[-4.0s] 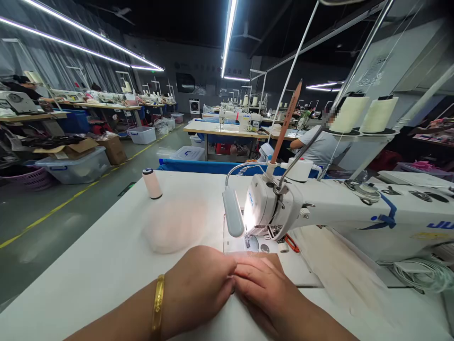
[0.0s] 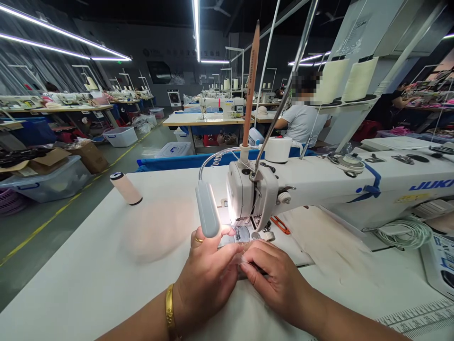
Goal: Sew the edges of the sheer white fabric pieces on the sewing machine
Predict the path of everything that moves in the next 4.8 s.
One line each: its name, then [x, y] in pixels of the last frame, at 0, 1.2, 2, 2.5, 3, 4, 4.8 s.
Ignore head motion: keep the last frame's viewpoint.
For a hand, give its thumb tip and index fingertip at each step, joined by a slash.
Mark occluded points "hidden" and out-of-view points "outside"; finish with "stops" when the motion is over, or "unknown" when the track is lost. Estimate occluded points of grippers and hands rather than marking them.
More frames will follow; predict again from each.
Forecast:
sheer white fabric piece: [240, 282] [239, 281] [240, 281] [247, 283] [249, 275] [243, 264] [239, 259]
left hand: [229, 256]/[244, 253] [227, 249]/[242, 253] [230, 251]/[243, 259] [238, 268]/[244, 277] [235, 262]/[235, 269] [235, 252]/[241, 256] [228, 254]/[243, 255]
right hand: [247, 262]/[252, 279] [247, 259]/[252, 274] [250, 262]/[241, 261] [260, 273]/[260, 284] [249, 253]/[253, 258] [253, 246]/[240, 248] [249, 281]/[251, 278]

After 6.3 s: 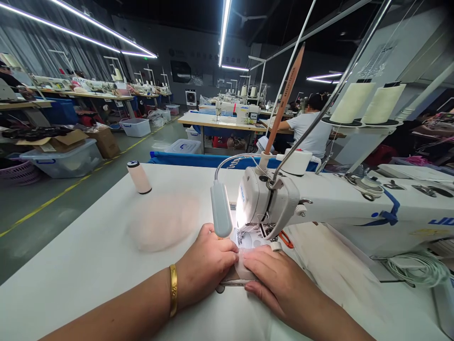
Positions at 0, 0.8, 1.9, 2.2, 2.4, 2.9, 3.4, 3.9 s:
sheer white fabric piece: [242, 263] [237, 263] [243, 256] [244, 257] [241, 255] [241, 242] [238, 242] [216, 278]
left hand: [231, 257]/[237, 269] [230, 244]/[231, 257] [235, 262]/[232, 280] [236, 267]/[237, 281] [233, 266]/[238, 280] [230, 252]/[233, 264] [229, 242]/[229, 254] [204, 277]/[206, 295]
right hand: [248, 281]/[247, 278] [250, 269]/[244, 268] [261, 269]/[245, 274] [262, 268]/[246, 274] [259, 264]/[243, 265] [259, 253]/[244, 249] [257, 252]/[243, 245] [251, 269]/[233, 265]

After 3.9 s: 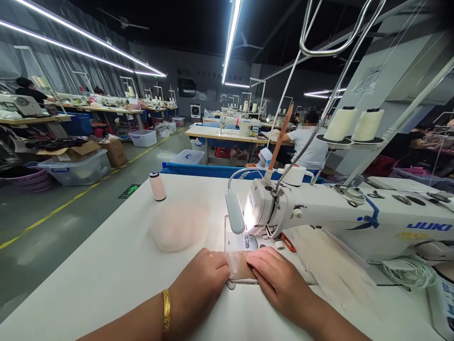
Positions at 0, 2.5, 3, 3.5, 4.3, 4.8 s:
sheer white fabric piece: [235, 264] [168, 224] [192, 223] stops
sheer white fabric piece: hidden hidden [320, 256] [288, 277] [261, 296] [246, 289]
right hand: [259, 269]/[243, 264] [192, 212]/[196, 206] [306, 281]/[299, 269] [274, 324]/[262, 315] [274, 286]/[273, 297] [265, 301]/[251, 286]

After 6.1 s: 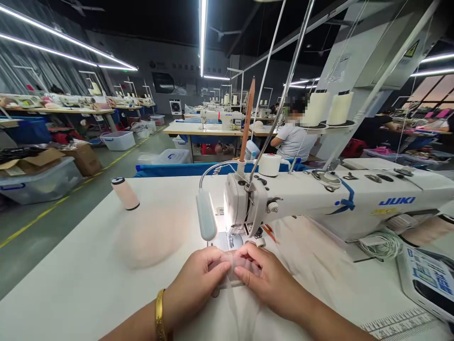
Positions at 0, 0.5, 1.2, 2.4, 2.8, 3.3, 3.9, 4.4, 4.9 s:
sheer white fabric piece: [233, 282] [237, 286] [238, 289] [239, 294] [239, 286] [239, 275] [239, 268] [237, 268] [235, 253]
left hand: [235, 264]/[228, 279] [241, 265]/[233, 274] [245, 269]/[231, 272] [242, 279]/[227, 291] [229, 263]/[231, 278] [231, 265]/[230, 273] [234, 280]/[236, 265] [223, 265]/[225, 275] [233, 252]/[237, 261]
right hand: [238, 269]/[237, 267] [239, 262]/[239, 272] [240, 260]/[241, 273] [242, 269]/[246, 282] [242, 255]/[242, 261] [248, 257]/[233, 258] [248, 252]/[236, 252] [248, 264]/[239, 272] [251, 248]/[242, 253]

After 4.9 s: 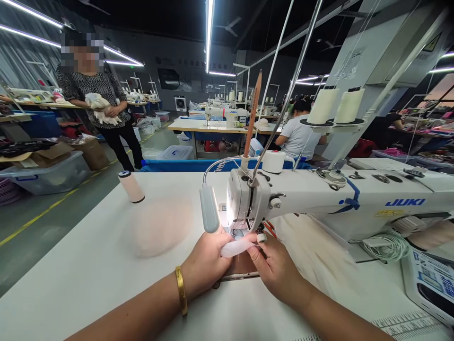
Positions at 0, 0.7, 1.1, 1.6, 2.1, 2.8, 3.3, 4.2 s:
sheer white fabric piece: [236, 247] [236, 255] [238, 268] [236, 261] [233, 244] [236, 259] [236, 258] [235, 249]
left hand: [234, 246]/[237, 255] [244, 254]/[234, 274] [232, 274]/[239, 287] [239, 259]/[234, 269] [237, 241]/[231, 257] [225, 259]/[233, 270] [223, 264]/[234, 272] [225, 252]/[232, 260]
right hand: [252, 243]/[243, 248] [251, 253]/[247, 264] [250, 272]/[255, 284] [250, 256]/[253, 270] [248, 243]/[239, 249] [256, 268]/[247, 276] [255, 264]/[247, 276] [255, 257]/[237, 257]

